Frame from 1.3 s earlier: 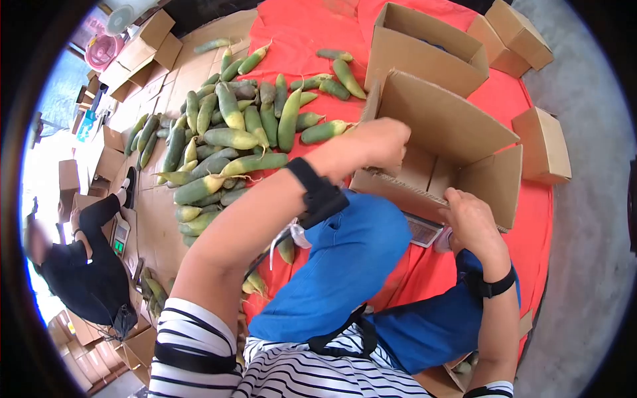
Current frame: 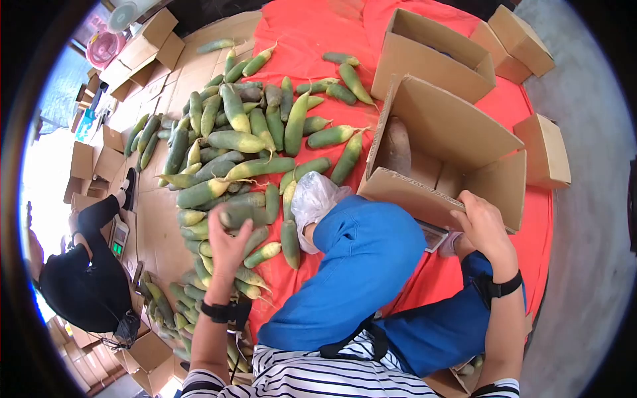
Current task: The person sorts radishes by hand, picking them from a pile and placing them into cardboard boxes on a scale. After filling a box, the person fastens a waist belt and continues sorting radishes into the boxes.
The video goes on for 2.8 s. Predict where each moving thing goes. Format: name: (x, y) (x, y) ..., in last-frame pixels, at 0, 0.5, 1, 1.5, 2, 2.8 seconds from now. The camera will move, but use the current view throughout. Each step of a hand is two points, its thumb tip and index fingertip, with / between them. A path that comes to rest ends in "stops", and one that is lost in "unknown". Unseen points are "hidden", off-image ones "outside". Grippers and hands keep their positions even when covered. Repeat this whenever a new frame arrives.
short green radish: (242, 216) (430, 178) (419, 156) stops
green radish with pale tip: (290, 244) (290, 244) (290, 244) (291, 250) (291, 250) (524, 169)
left hand: (248, 223)/(227, 207) (393, 171)/(390, 140) (280, 227)/(275, 222) (297, 233)/(285, 220) (296, 248)/(283, 234) (427, 150)/(415, 113)

